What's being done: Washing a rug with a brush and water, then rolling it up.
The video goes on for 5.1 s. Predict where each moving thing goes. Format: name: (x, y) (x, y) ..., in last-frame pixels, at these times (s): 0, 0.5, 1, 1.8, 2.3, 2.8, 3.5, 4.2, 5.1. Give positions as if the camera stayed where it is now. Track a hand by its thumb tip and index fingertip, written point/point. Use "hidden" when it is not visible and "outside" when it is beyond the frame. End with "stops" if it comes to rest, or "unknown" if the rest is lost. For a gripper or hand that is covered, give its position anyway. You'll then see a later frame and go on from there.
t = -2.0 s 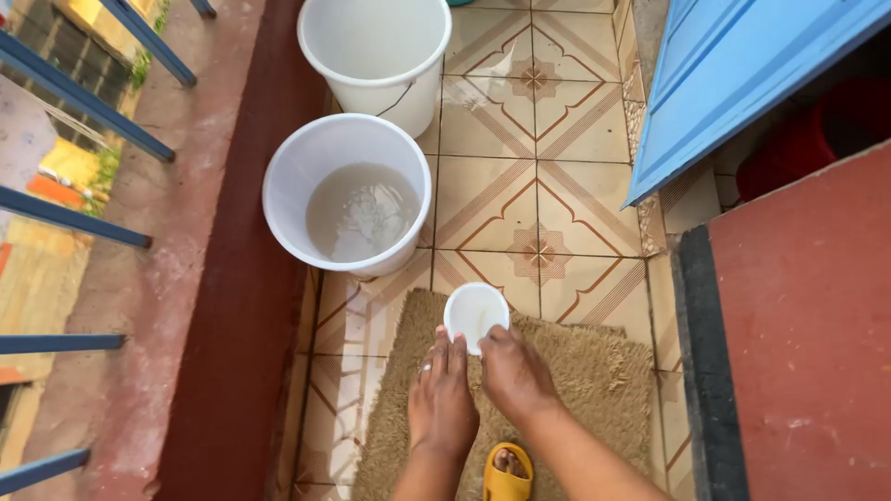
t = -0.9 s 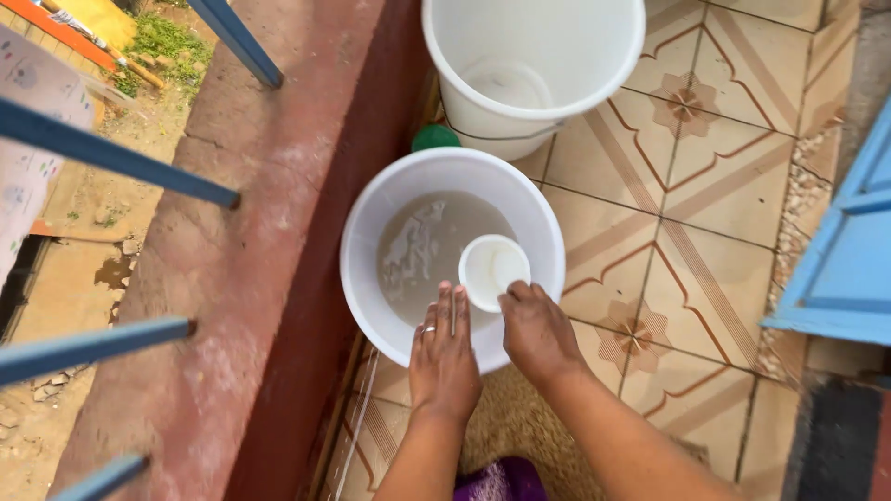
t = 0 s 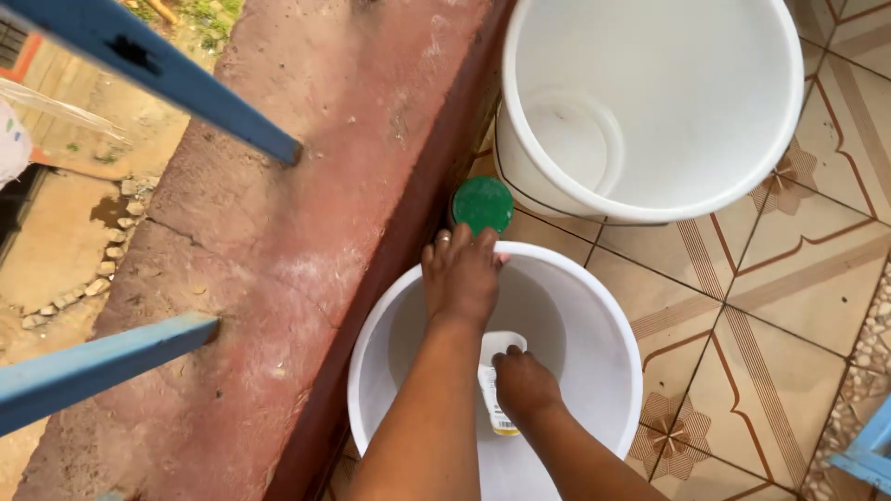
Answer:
small white plastic cup: (501, 379) (493, 370) (508, 396) hidden hidden hidden (472, 338) hidden outside
grey scrub brush with green bristles: hidden (463, 246) (463, 246) (463, 246) (463, 246) (522, 257) (572, 264) (487, 384) outside
lavender-white plastic bucket of murky water: (496, 379) (473, 391) (453, 391) stops
left hand: (500, 253)/(490, 244) (452, 286)/(430, 279) (485, 374)/(475, 316) (497, 342)/(498, 335) (488, 348)/(484, 337) (493, 357)/(488, 345) (467, 369)/(470, 374) (441, 399)/(442, 400) outside
right hand: (506, 375)/(501, 368) (499, 364)/(501, 357) (506, 364)/(488, 337) (490, 256)/(477, 249) (496, 265)/(473, 259) (529, 269)/(529, 253) (582, 256)/(569, 268) (479, 401)/(494, 373) outside

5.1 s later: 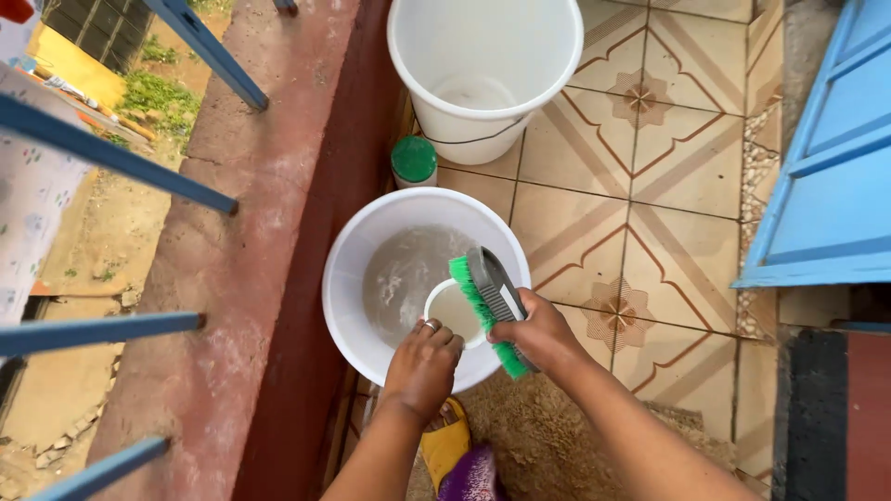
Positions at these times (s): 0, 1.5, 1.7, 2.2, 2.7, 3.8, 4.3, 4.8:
small white plastic cup: (455, 315) outside outside outside outside outside outside outside
grey scrub brush with green bristles: (494, 310) outside outside outside outside outside outside outside
left hand: (445, 353)/(453, 351) outside outside outside outside outside outside outside
right hand: (492, 336)/(495, 312) outside outside outside outside outside outside outside

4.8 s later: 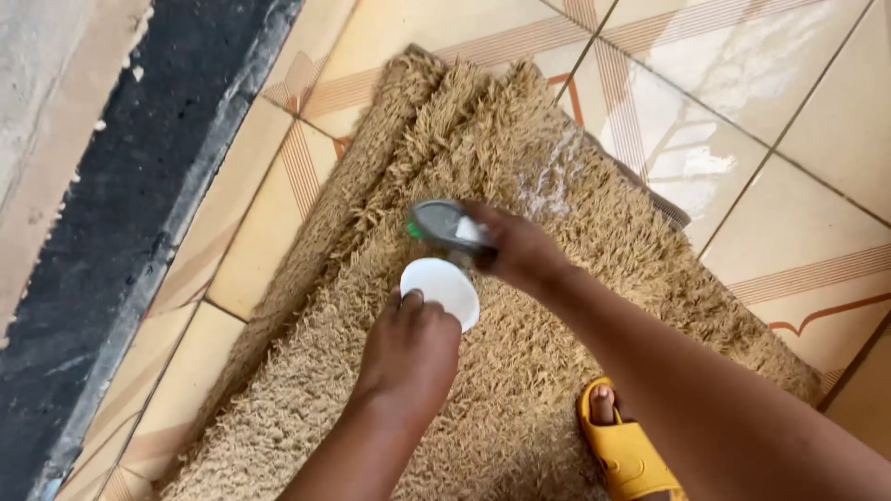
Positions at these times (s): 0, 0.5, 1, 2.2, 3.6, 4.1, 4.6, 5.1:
small white plastic cup: (439, 295) (410, 315) (387, 352) (314, 402) (262, 496) outside outside outside
grey scrub brush with green bristles: (459, 232) (482, 237) (438, 285) hidden (384, 454) (298, 403) (311, 367) (445, 392)
left hand: (435, 341)/(433, 346) (431, 344)/(430, 342) (421, 380)/(414, 371) (391, 412)/(386, 378) (332, 492)/(326, 478) outside outside outside
right hand: (477, 262)/(456, 202) (493, 282)/(484, 215) (469, 310)/(448, 253) (395, 374)/(398, 352) (395, 462)/(391, 421) (338, 432)/(303, 395) (313, 402)/(337, 340) (433, 416)/(457, 373)

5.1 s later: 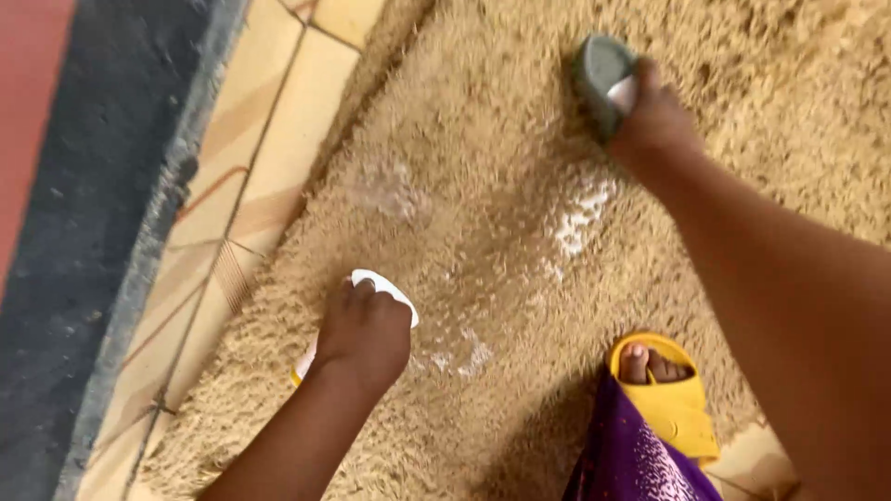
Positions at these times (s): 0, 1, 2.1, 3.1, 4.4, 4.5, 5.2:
small white plastic cup: (365, 309) (305, 370) (235, 476) outside outside outside outside
grey scrub brush with green bristles: (613, 92) (351, 209) (277, 389) (352, 302) outside outside outside
left hand: (390, 333)/(390, 336) (338, 382)/(343, 382) (257, 496)/(265, 490) outside outside outside outside
right hand: (595, 128)/(628, 63) (366, 247)/(368, 168) (302, 412)/(280, 350) (362, 337)/(369, 274) outside/(211, 496) outside outside

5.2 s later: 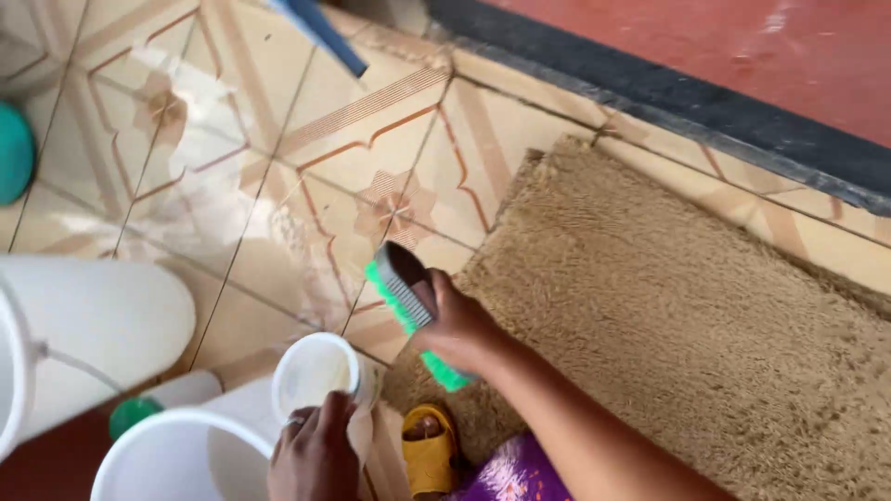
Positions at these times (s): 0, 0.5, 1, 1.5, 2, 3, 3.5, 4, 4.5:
small white plastic cup: (323, 387) outside (270, 485) (303, 472) outside (640, 401) (672, 333) (852, 411) outside
grey scrub brush with green bristles: (415, 309) (138, 470) (258, 446) (280, 435) (204, 493) (736, 387) (759, 325) outside outside
left hand: (345, 411)/(342, 407) outside (265, 487)/(280, 479) (291, 476)/(304, 468) outside (645, 469)/(647, 446) (656, 391)/(656, 384) (832, 446)/(825, 444) outside
right hand: (419, 341)/(430, 277) outside/(163, 416) (259, 483)/(276, 419) (285, 468)/(299, 411) outside/(218, 465) (717, 425)/(741, 357) (729, 359)/(749, 323) outside outside

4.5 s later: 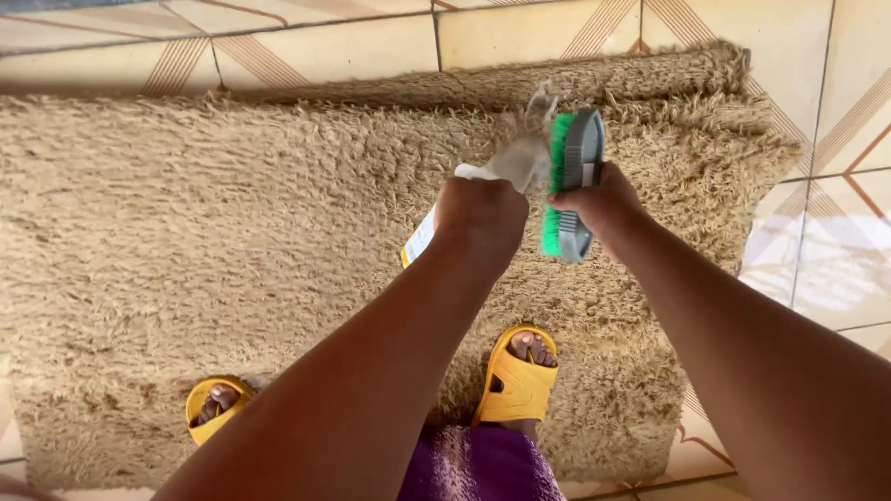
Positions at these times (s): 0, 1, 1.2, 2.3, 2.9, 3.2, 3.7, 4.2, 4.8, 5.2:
small white plastic cup: (439, 220) (132, 278) (60, 291) outside outside outside outside outside outside outside
grey scrub brush with green bristles: (574, 185) (366, 167) (249, 170) outside outside outside outside outside outside hidden
left hand: (493, 245)/(493, 235) (204, 289)/(200, 241) (132, 305)/(138, 261) outside outside outside outside outside outside outside
right hand: (552, 206)/(571, 185) (355, 187)/(399, 127) (231, 191)/(260, 127) outside outside outside outside outside outside unknown

